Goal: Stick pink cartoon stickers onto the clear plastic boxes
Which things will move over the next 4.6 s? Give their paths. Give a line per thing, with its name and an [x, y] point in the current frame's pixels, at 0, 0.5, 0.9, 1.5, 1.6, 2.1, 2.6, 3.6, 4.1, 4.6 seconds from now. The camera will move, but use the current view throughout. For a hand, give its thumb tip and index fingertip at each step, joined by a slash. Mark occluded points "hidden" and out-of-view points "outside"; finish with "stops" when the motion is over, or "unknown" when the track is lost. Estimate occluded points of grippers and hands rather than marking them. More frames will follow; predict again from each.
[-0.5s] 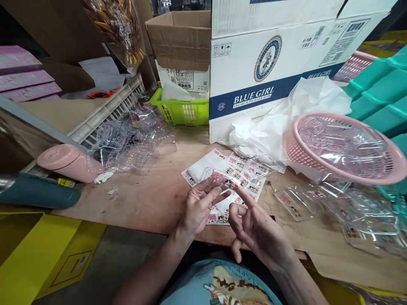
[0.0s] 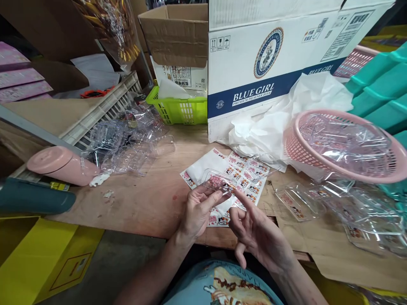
mostly peeled white sticker sheet: [205, 168] [205, 168] [205, 168] [215, 180] [215, 182] [221, 175] [217, 179] [211, 179] [212, 182] [219, 180]
clear plastic box: [215, 186] [216, 185] [215, 185] outside outside outside stops
pink cartoon sticker: [221, 184] [221, 184] [219, 185] outside outside stops
pink cartoon sticker: hidden hidden hidden hidden hidden hidden hidden [246, 150] [244, 163] [233, 180]
left hand: [225, 193]/[222, 185] [220, 190]/[220, 185] [217, 185]/[218, 185] [234, 177]/[227, 159] [223, 172]/[215, 154] [216, 169]/[205, 153] [214, 166]/[211, 160] [219, 161]/[226, 160] [203, 165]/[224, 166] [225, 183]/[223, 166]
right hand: [250, 210]/[232, 188] [245, 207]/[229, 187] [226, 210]/[235, 182] outside outside [237, 162]/[238, 150] [237, 159]/[232, 151] [258, 152]/[256, 152] [260, 167]/[253, 159] [240, 176]/[238, 180]

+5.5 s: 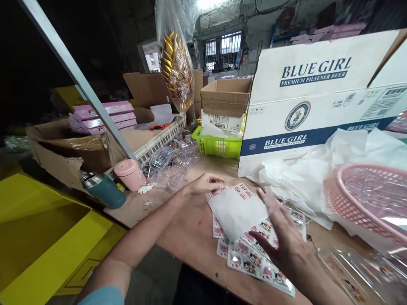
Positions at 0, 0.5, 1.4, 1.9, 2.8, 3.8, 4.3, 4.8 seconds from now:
round pink plastic basket: [375, 203] [375, 203] [375, 203] [375, 203] [375, 203] outside hidden hidden
clear plastic box: hidden [252, 223] [257, 224] [258, 224] [325, 252] [299, 290] [317, 239] outside
pink cartoon sticker: [267, 197] [289, 180] [263, 229] [263, 230] [322, 251] hidden hidden hidden
batch of clear plastic boxes: [380, 197] [380, 197] [380, 197] [380, 197] [380, 197] outside hidden hidden
left hand: [227, 188]/[228, 185] [245, 217]/[255, 220] [248, 213]/[263, 222] [252, 218]/[263, 222] [255, 209]/[252, 200] [289, 290]/[318, 287] [335, 296]/[336, 244] unknown
right hand: [253, 232]/[258, 207] [262, 234]/[283, 191] [290, 270]/[271, 240] [286, 263]/[268, 241] [305, 255]/[316, 228] outside unknown

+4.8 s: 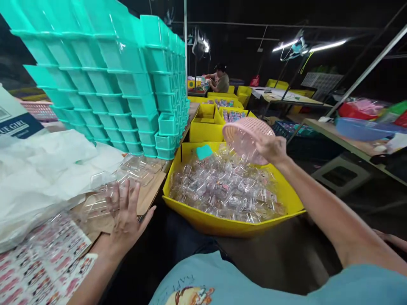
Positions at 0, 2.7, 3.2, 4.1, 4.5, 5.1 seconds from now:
clear plastic box: [105, 202] outside [27, 251] hidden hidden hidden
right hand: [259, 142]/[259, 134] [58, 214]/[16, 221] [44, 246]/[44, 239] outside outside outside

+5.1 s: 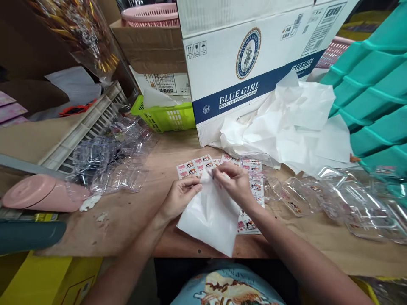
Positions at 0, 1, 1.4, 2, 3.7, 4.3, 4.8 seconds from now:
mostly peeled white sticker sheet: [211, 212] [205, 220] stops
clear plastic box: hidden [262, 192] [270, 189] [263, 183] [325, 156] stops
clear plastic box: hidden hidden hidden hidden [122, 178] [208, 201] [227, 204]
pink cartoon sticker: [211, 171] [329, 179] [339, 176] [290, 159] hidden [229, 156] [236, 206]
left hand: [201, 185]/[203, 182] [254, 193]/[257, 181] [270, 191]/[268, 195] [245, 220]/[258, 215] [132, 178]/[140, 168] [206, 195]/[213, 193] [232, 210]/[231, 199]
right hand: [216, 169]/[214, 175] [346, 191]/[339, 191] [331, 219]/[340, 189] [262, 195]/[279, 166] unknown

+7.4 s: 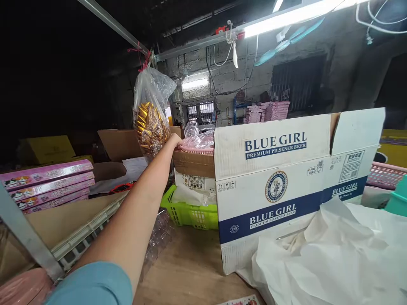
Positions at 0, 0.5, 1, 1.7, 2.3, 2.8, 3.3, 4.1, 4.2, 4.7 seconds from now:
round pink plastic basket: [197, 146] [196, 146] [170, 147] [181, 265] [149, 159] [167, 154] [181, 149] [193, 153] stops
batch of clear plastic boxes: [198, 136] [196, 132] [166, 128] outside outside outside outside outside outside [139, 297]
left hand: [188, 133]/[185, 132] [183, 133]/[179, 132] [139, 127]/[135, 131] outside/[74, 281] outside/[105, 293] outside/[128, 276] outside/[114, 293] outside outside outside

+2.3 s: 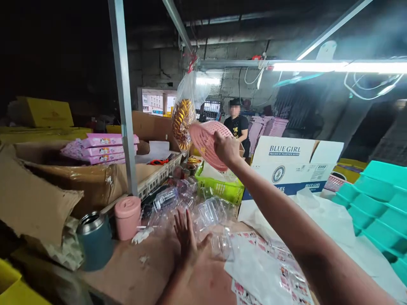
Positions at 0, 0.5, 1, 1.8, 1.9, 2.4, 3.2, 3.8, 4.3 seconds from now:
mostly peeled white sticker sheet: [261, 271] [261, 271] [261, 271] [261, 271] [261, 271] [260, 289] outside [266, 248] [311, 210]
round pink plastic basket: [211, 145] [218, 144] [223, 143] [231, 146] stops
pink cartoon sticker: hidden hidden hidden hidden hidden hidden [283, 262] [362, 272] outside
batch of clear plastic boxes: [213, 216] [213, 216] [213, 216] [198, 222] [202, 225] [196, 220] stops
left hand: [207, 232]/[186, 211] [206, 228]/[191, 208] [212, 235]/[193, 210] [204, 244]/[188, 218] [202, 245]/[187, 218] [260, 269]/[261, 249] [285, 273]/[283, 272] [264, 227]/[262, 224] [333, 218]/[332, 219]

